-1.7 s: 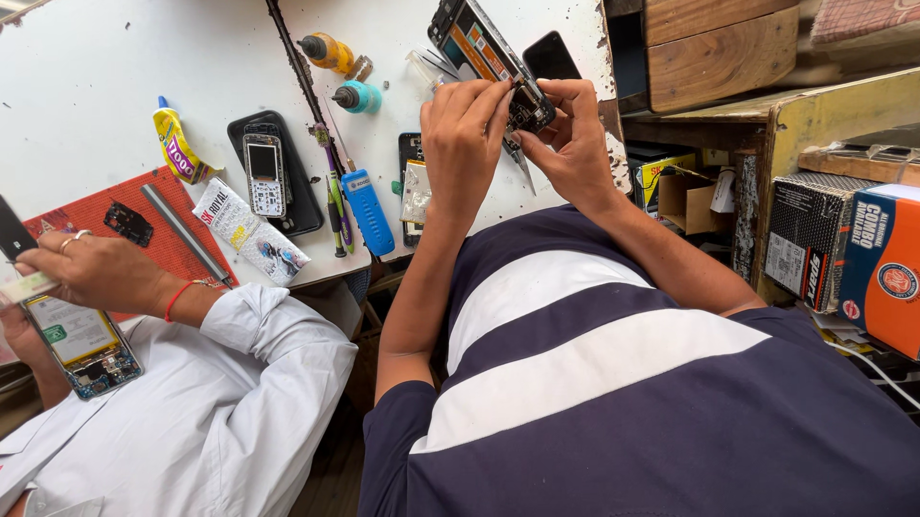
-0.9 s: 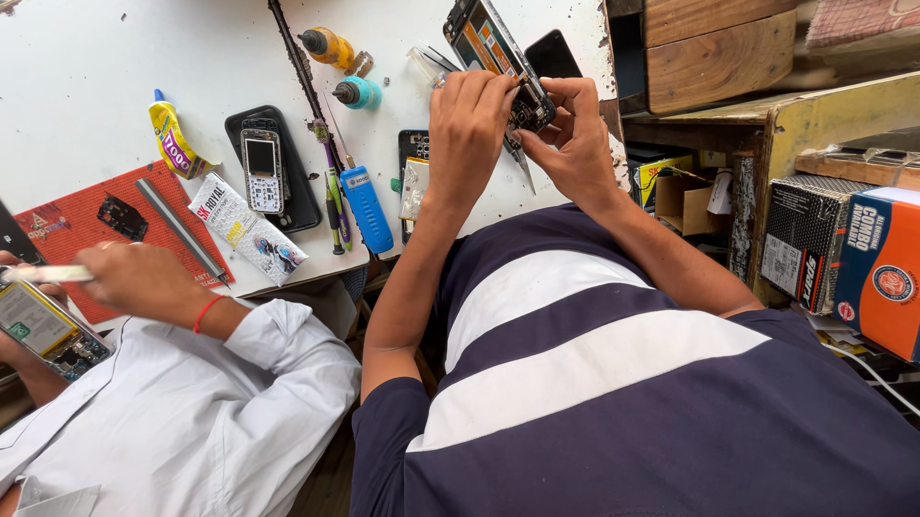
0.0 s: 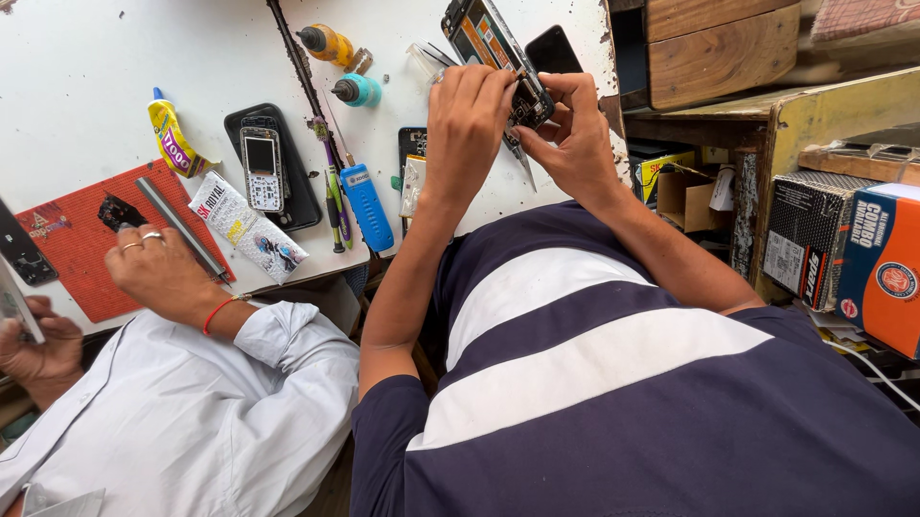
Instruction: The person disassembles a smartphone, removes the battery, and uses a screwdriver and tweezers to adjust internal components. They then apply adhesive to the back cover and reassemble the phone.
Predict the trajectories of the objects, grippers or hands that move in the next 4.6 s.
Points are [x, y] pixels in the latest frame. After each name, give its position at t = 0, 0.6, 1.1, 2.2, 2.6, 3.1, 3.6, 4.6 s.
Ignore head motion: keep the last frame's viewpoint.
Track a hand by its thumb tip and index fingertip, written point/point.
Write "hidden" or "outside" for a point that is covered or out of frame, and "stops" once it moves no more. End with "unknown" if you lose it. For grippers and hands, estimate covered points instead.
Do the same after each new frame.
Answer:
smartphone with cracked black screen: [497, 59] [490, 58] [484, 69] [490, 187] [442, 191] [371, 206] [364, 213] [466, 251]
thin metal razor blade: hidden hidden hidden [455, 155] [455, 155] [455, 155] [488, 234] [478, 175]
left hand: [510, 91]/[506, 76] [508, 85]/[502, 76] [483, 82]/[476, 78] [395, 174]/[461, 165] [420, 231]/[409, 192] [400, 245]/[362, 219] [401, 250]/[357, 223] [504, 309]/[462, 261]
right hand: [516, 130]/[541, 81] [511, 126]/[534, 78] [512, 131]/[532, 79] [549, 162]/[554, 158] [504, 148]/[512, 118] [473, 188]/[471, 154] [502, 248]/[488, 234] [475, 177]/[473, 171]

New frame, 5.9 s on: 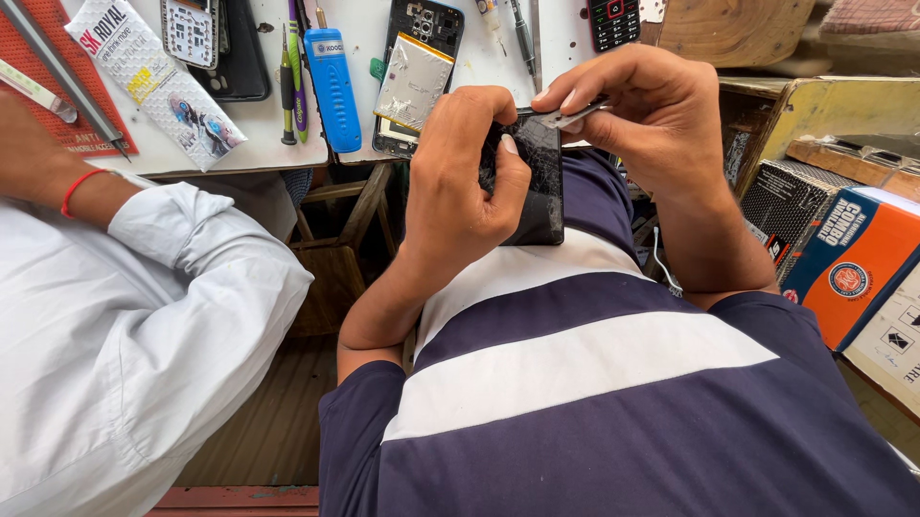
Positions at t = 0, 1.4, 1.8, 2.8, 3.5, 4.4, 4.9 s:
smartphone with cracked black screen: [517, 178] [547, 167] [553, 163] [548, 159] [545, 161] [531, 171] [471, 203]
thin metal razor blade: [578, 113] [600, 131] [611, 125] [591, 118] [586, 114] [610, 105] [533, 165]
left hand: [505, 144]/[509, 114] [541, 163]/[546, 121] [536, 161]/[545, 117] [538, 158]/[545, 109] [536, 161]/[544, 109] [510, 167]/[511, 125] [426, 174]/[402, 172]
right hand: [575, 122]/[577, 101] [595, 136]/[607, 120] [620, 110]/[644, 100] [594, 118]/[618, 112] [590, 115]/[606, 103] [600, 109]/[612, 90] [533, 162]/[538, 147]

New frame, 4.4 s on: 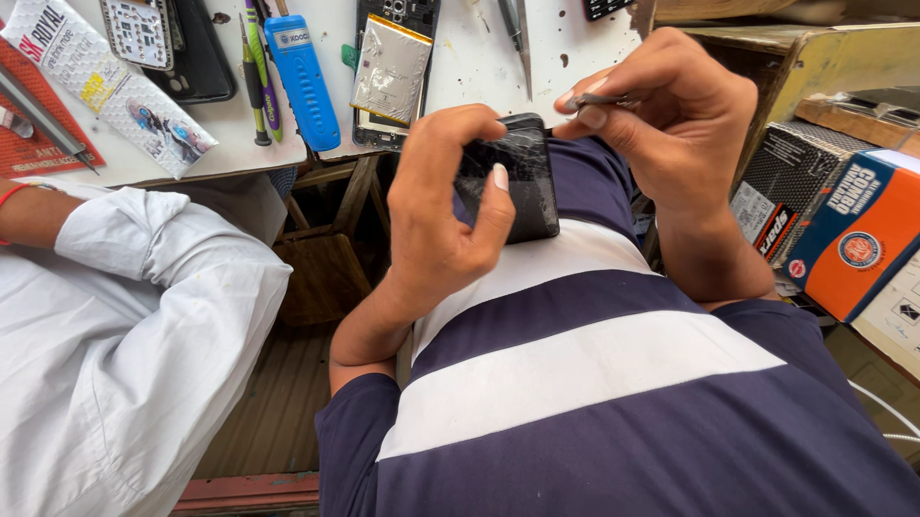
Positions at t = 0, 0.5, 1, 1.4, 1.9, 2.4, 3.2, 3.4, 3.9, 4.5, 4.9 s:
smartphone with cracked black screen: [512, 180] [455, 208] [436, 222] [431, 227] [430, 226] [435, 224] [450, 222] [442, 223] [443, 225] [455, 226] [443, 222]
thin metal razor blade: [595, 99] [516, 164] [454, 196] [448, 202] [446, 200] [449, 197] [452, 198] [454, 207] [454, 206] [461, 197] [452, 203]
left hand: [490, 175]/[486, 133] [405, 181]/[379, 181] [395, 212]/[379, 190] [398, 219]/[378, 195] [400, 217]/[380, 194] [405, 213]/[385, 189] [404, 213]/[390, 184] [405, 209]/[398, 187] [407, 208]/[400, 188] [407, 214]/[399, 189] [408, 201]/[401, 183]
right hand: [583, 105]/[595, 85] [517, 162]/[520, 148] [460, 195]/[456, 179] [450, 200]/[451, 188] [450, 196]/[452, 186] [460, 194]/[454, 186] [471, 202]/[469, 188] [463, 209]/[462, 199] [459, 206]/[462, 197] [469, 209]/[462, 195] [460, 205]/[461, 194]

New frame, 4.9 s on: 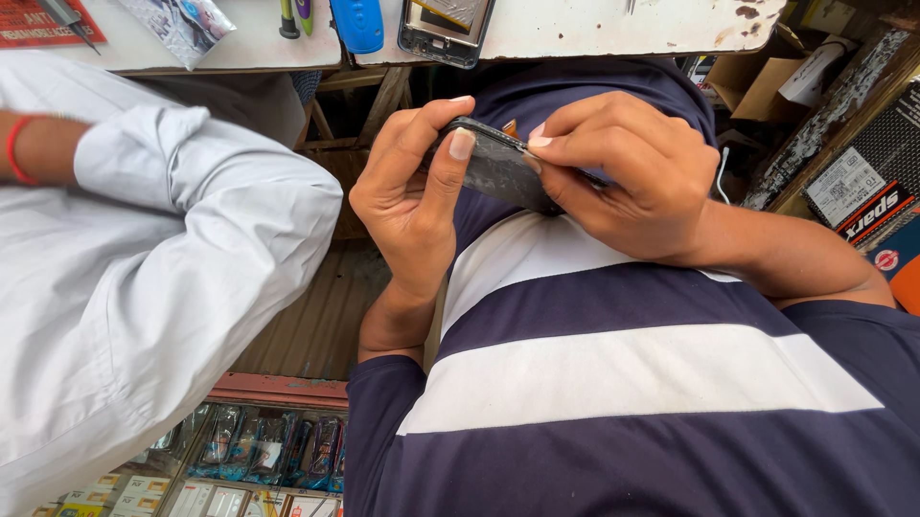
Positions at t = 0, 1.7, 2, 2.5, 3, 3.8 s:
smartphone with cracked black screen: [506, 168] [483, 178] [490, 172] [452, 157] [420, 147] [462, 115]
thin metal razor blade: [528, 148] [519, 104] [526, 94] [463, 104] [424, 89] [471, 48]
left hand: [466, 135]/[462, 111] [457, 125]/[450, 88] [441, 107]/[445, 70] [373, 98]/[376, 59] [330, 94]/[338, 66] [360, 38]/[375, 11]
right hand: [534, 151]/[544, 138] [528, 112]/[538, 106] [523, 107]/[523, 87] unknown

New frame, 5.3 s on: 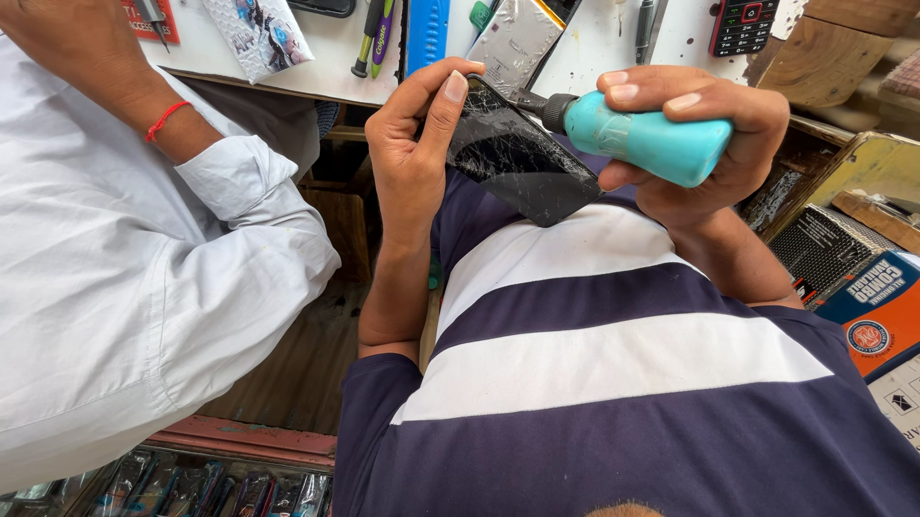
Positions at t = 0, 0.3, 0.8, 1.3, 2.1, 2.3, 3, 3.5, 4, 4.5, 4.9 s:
smartphone with cracked black screen: [517, 155] [521, 155] [522, 152] [538, 151] [536, 151] [539, 150] [540, 144] [530, 147] [529, 146] [546, 137] [526, 129]
thin metal razor blade: [529, 103] [527, 102] [550, 104] [550, 86] [555, 83] [559, 80] [557, 72] [546, 75] [541, 72] [557, 58] [528, 56]
teal squeeze bottle with black nozzle: [637, 135] [639, 128] [713, 75] outside outside outside outside outside outside stops
left hand: [458, 83]/[476, 66] [460, 83]/[477, 69] [461, 79]/[476, 63] [470, 56]/[488, 40] [471, 47]/[494, 32] [479, 38]/[501, 25] [469, 34]/[493, 19] [461, 40]/[484, 27] [452, 40]/[477, 25] [473, 23]/[495, 7] [439, 24]/[459, 8]
right hand: [606, 179]/[687, 107] [603, 173]/[690, 98] [671, 125]/[782, 35] outside outside outside outside outside outside unknown

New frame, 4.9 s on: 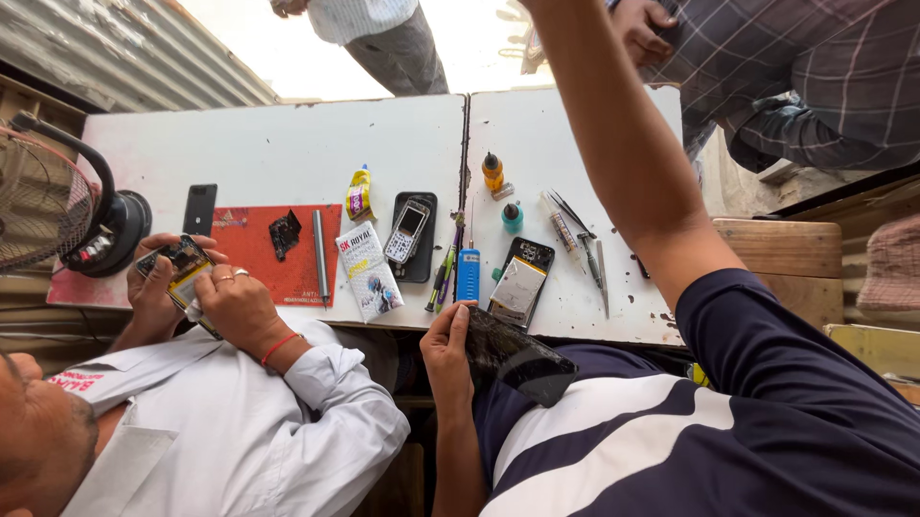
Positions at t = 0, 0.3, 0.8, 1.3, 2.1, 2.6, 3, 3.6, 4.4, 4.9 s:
smartphone with cracked black screen: [519, 358] [519, 369] [521, 367] [520, 373] [523, 377] [520, 380] [523, 383] [523, 384] [530, 393] [530, 391]
thin metal razor blade: [512, 319] [513, 329] [526, 333] [527, 341] [528, 351] [531, 359] [527, 361] [529, 369] stops
left hand: [463, 309]/[473, 301] [467, 319]/[478, 312] [478, 319]/[488, 314] [486, 332]/[495, 325] [488, 338]/[498, 334] [490, 341]/[497, 335] [485, 344]/[497, 341] [497, 358]/[496, 344] [497, 366]/[504, 348] [505, 369]/[508, 349]
right hand: [525, 3]/outside [556, 57]/[550, 48] [556, 350]/[539, 318] [529, 351]/[524, 332] [532, 359]/[532, 348] [535, 362]/[534, 353] [534, 366]/[532, 357] [539, 377]/[536, 366] stops

